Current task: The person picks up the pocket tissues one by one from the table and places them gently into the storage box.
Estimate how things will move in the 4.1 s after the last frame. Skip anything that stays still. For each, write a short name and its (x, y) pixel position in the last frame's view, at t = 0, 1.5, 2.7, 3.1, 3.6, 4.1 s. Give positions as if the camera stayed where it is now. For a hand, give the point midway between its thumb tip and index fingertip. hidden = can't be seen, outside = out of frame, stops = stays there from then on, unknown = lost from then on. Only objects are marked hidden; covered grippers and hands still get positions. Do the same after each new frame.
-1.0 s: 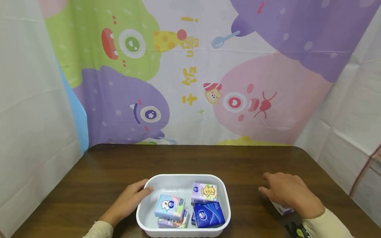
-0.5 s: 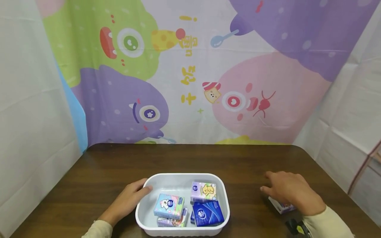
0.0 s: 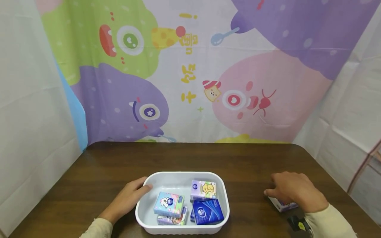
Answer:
purple cartoon pocket tissue pack: (283, 203) (281, 200) (266, 192) (259, 190) (250, 183) (244, 179)
right hand: (262, 184) (269, 191) (256, 184) (251, 182) (243, 176) (237, 173)

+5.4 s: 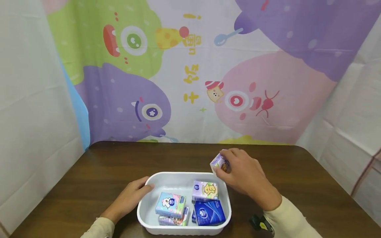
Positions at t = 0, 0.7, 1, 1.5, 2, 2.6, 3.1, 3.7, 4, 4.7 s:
purple cartoon pocket tissue pack: (219, 164) (201, 170) (196, 173) (188, 179) (186, 183) (185, 182) (186, 181) (188, 184) (188, 184) (178, 190)
right hand: (215, 159) (195, 169) (190, 173) (182, 177) (182, 178) (183, 175) (187, 172) stops

